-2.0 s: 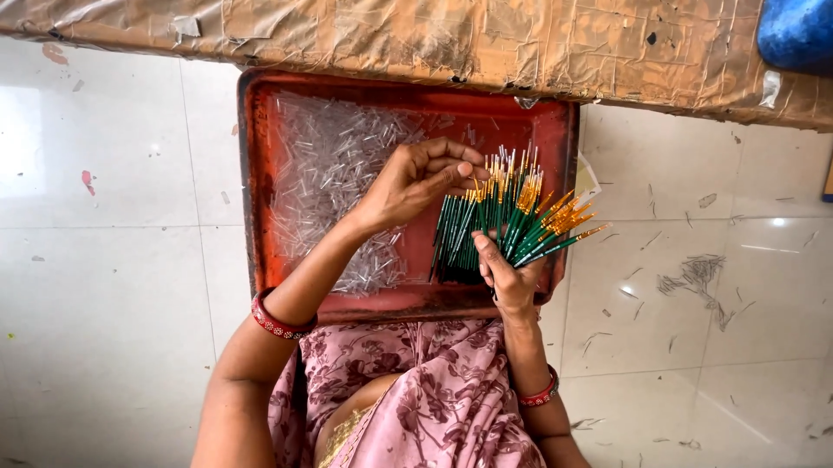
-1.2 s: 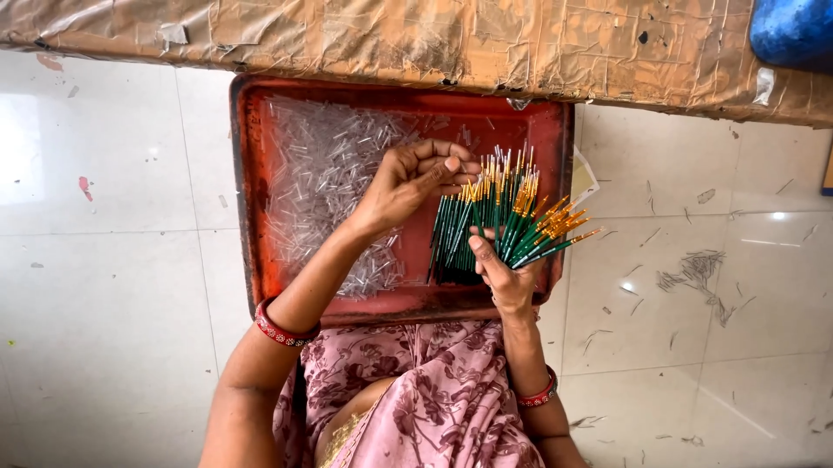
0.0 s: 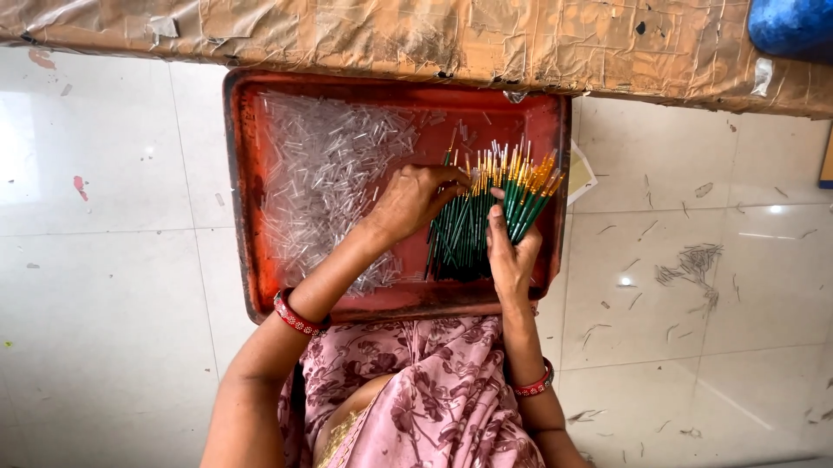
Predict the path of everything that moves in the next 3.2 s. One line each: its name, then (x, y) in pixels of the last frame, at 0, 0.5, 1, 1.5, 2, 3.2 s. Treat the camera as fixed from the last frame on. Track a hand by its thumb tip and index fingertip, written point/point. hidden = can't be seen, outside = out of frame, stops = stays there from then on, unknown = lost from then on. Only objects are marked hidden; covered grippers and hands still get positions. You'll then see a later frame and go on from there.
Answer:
bunch of green paintbrushes: (523, 211) (520, 220) (514, 225) (520, 212) (521, 225) (454, 200)
left hand: (461, 188)/(466, 180) (456, 165)/(460, 159) (460, 170)/(466, 159) (449, 172)/(449, 152) (455, 174)/(469, 170) (354, 193)/(356, 199)
right hand: (494, 207)/(493, 194) (484, 224)/(476, 212) (476, 224)/(476, 212) (490, 218)/(480, 205) (471, 235)/(474, 228) (431, 227)/(424, 242)

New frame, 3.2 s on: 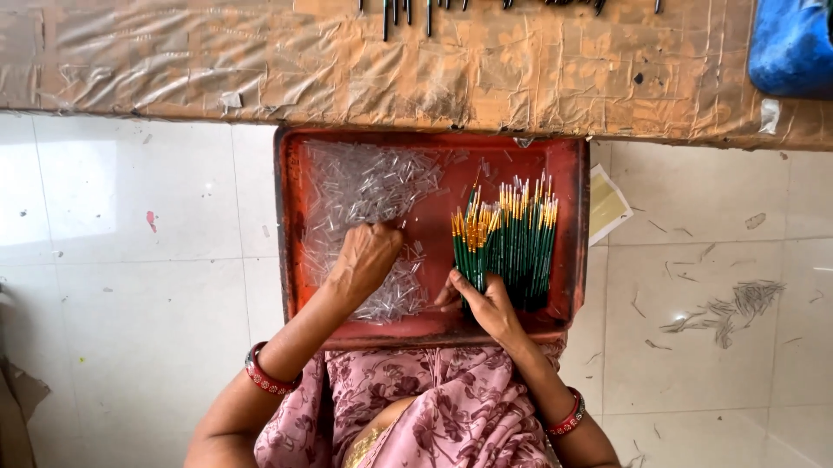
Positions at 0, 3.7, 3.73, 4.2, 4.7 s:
bunch of green paintbrushes: (475, 255) hidden hidden hidden (540, 232)

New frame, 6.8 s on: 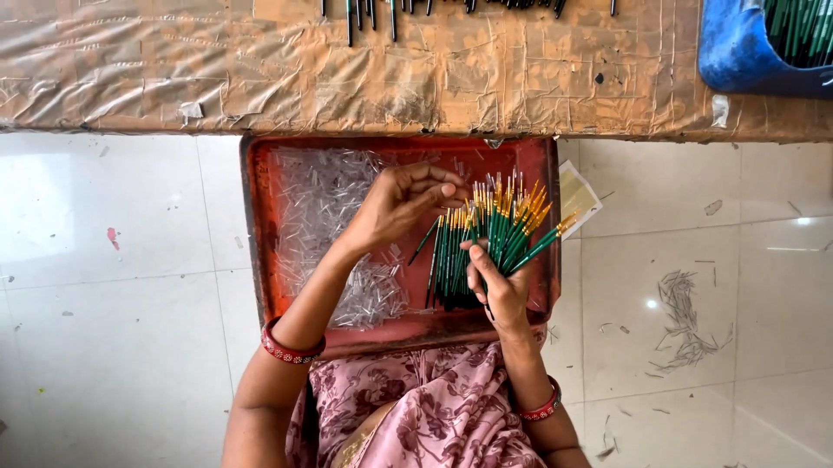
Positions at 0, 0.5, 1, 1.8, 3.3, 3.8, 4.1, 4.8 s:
bunch of green paintbrushes: (512, 243) (497, 250) (506, 238) (509, 234) (497, 224) (501, 223) (480, 233) (496, 243)
left hand: (448, 192)/(457, 182) (453, 193)/(453, 194) (452, 201)/(450, 200) (447, 193)/(450, 187) (426, 226)/(418, 214) (415, 264)/(398, 233) (384, 168)/(389, 162) (416, 189)/(416, 186)
right hand: (481, 247)/(473, 244) (467, 249)/(463, 242) (469, 249)/(453, 248) (481, 241)/(476, 231) (480, 231)/(485, 223) (476, 227)/(480, 212) (463, 240)/(453, 229) (469, 250)/(457, 244)

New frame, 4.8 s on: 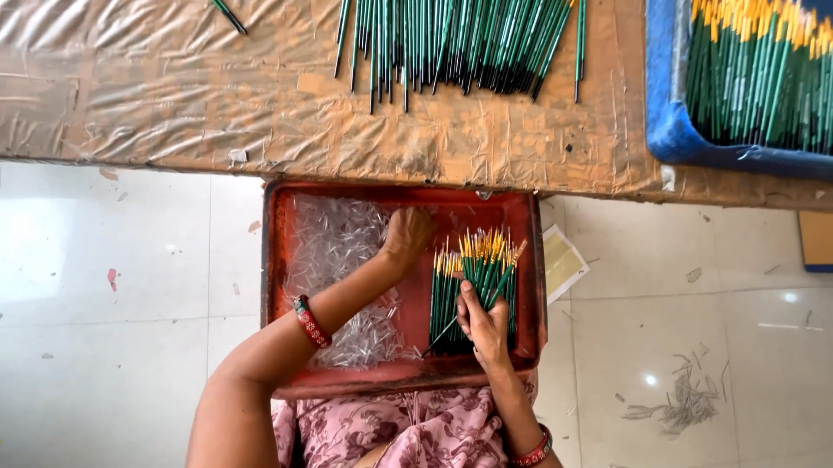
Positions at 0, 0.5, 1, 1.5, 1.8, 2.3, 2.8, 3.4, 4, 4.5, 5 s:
bunch of green paintbrushes: (489, 281) (520, 271) (509, 290) (493, 287) (496, 269) (501, 279) (486, 263) (487, 269) (496, 280) (499, 282) (482, 265)
single green paintbrush: hidden hidden (473, 278) (463, 272) (413, 292) stops
left hand: (416, 231)/(415, 228) (408, 239)/(409, 237) (451, 228)/(463, 226) (454, 234)/(461, 231) (437, 239)/(439, 221) (447, 225)/(463, 224) (425, 242)/(427, 227) (436, 225)/(444, 215) (449, 233)/(451, 211) (443, 219)/(458, 218) (431, 235)/(433, 223)
right hand: (465, 286)/(454, 280) (506, 275)/(490, 271) (473, 294)/(481, 286) (471, 284)/(472, 278) (472, 272)/(467, 260) (466, 285)/(463, 280) (466, 273)/(458, 262) (466, 277)/(456, 275) (461, 279)/(462, 274) (467, 289)/(470, 282) (463, 273)/(457, 264)

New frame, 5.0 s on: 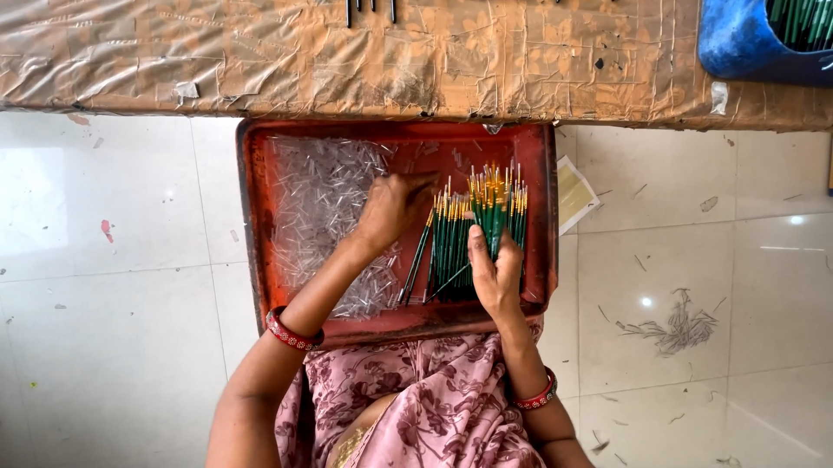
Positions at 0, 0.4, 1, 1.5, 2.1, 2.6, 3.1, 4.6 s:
bunch of green paintbrushes: (493, 222) (500, 233) (503, 245) (501, 228) (506, 238) (495, 227) (502, 234) (485, 217)
left hand: (437, 189)/(440, 175) (451, 189)/(453, 179) (457, 194)/(462, 188) (454, 204)/(453, 197) (457, 192)/(467, 189) (453, 205)/(449, 192) (454, 190)/(467, 188) (368, 182)/(371, 189)
right hand: (473, 231)/(466, 221) (475, 238)/(464, 232) (472, 248)/(467, 243) (481, 239)/(467, 234) (470, 246)/(462, 241) (481, 236)/(467, 235) (469, 248)/(469, 241) (470, 233)/(452, 231)

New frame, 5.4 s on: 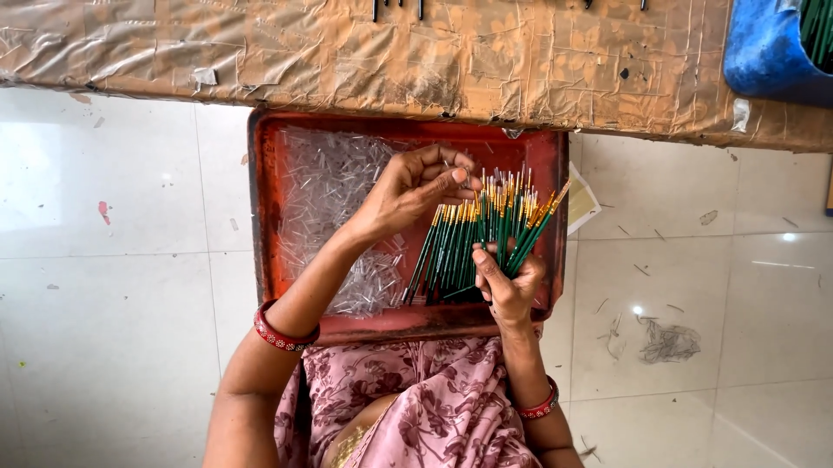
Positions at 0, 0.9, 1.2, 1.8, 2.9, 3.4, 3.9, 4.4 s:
bunch of green paintbrushes: (515, 239) (508, 227) (516, 234) (518, 226) (492, 216) (499, 235) (499, 232) (492, 215)
left hand: (458, 174)/(470, 171) (453, 195)/(452, 177) (464, 184)/(477, 181) (457, 186)/(460, 177) (445, 185)/(451, 171) (463, 187)/(473, 179) (470, 199)/(478, 191) (458, 198)/(459, 187)
right hand: (482, 252)/(482, 252) (488, 236)/(481, 224) (485, 246)/(478, 244) (491, 233)/(488, 220) (473, 228)/(472, 214) (473, 241)/(469, 239) (475, 234)/(471, 230) (483, 228)/(471, 220)

